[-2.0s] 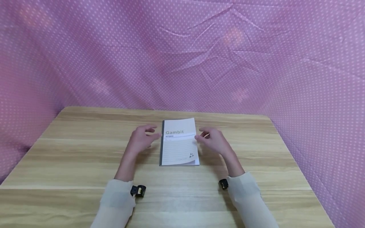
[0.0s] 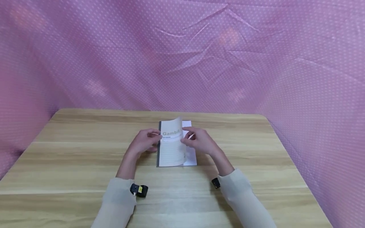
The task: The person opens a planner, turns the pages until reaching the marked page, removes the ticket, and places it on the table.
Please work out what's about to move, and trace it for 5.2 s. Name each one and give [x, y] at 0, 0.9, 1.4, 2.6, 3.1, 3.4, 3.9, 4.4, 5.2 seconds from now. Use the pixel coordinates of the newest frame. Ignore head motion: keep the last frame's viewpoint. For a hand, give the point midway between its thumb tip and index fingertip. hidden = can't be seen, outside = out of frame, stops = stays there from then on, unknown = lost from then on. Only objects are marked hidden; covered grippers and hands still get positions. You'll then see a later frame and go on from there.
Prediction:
white Gambit notebook: [176, 143] [175, 144] [175, 144] [172, 143] [170, 142] [167, 142] [164, 141] stops
left hand: [159, 135] [163, 126] [165, 132] [152, 126] [144, 124] [139, 124] [131, 126] stops
right hand: [180, 135] [163, 137] [161, 137] [179, 127] [186, 129] [188, 130] [189, 131] [187, 128] [184, 124]

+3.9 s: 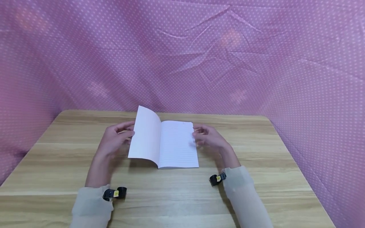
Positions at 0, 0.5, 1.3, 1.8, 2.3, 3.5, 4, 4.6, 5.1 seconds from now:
right hand: [191, 132] [189, 129] [186, 126] [185, 126] [184, 124] [179, 123] [174, 120] [161, 121] [152, 122]

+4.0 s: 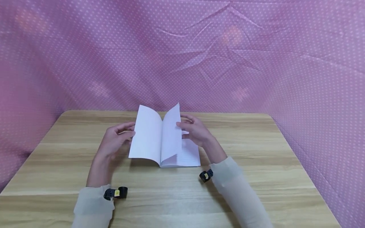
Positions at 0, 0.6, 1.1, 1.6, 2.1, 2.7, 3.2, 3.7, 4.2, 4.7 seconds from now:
right hand: [175, 119] [162, 120] [153, 121] [143, 123] [137, 123] [135, 127] [147, 124] [162, 123] [175, 119] [185, 118]

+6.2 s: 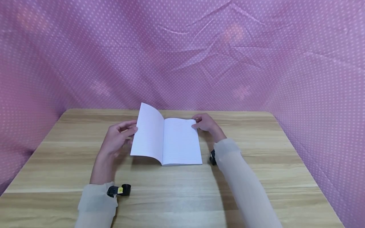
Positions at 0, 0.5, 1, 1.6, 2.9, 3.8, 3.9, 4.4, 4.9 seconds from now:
right hand: [189, 122] [190, 122] [188, 117] [188, 116] [187, 113] [182, 110] [180, 110] [173, 108] [167, 110]

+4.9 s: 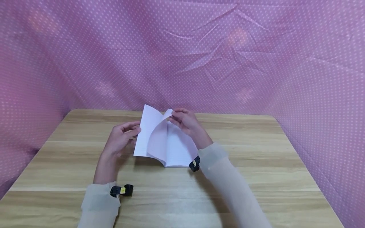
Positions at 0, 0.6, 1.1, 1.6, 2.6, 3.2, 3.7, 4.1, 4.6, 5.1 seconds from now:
right hand: [170, 112] [165, 113] [159, 113] [157, 113] [155, 111] [154, 110] [166, 111] [182, 113] [190, 114] [192, 119]

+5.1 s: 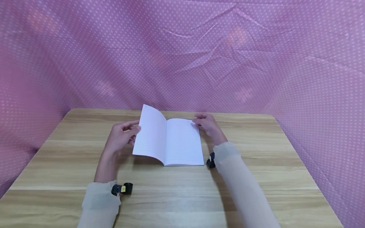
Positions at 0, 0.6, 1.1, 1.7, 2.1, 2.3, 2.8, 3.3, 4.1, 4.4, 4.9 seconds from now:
right hand: [191, 118] [191, 123] [191, 121] [190, 118] [191, 117] [192, 118] [189, 118] [188, 119] [183, 114] [179, 112] [173, 111]

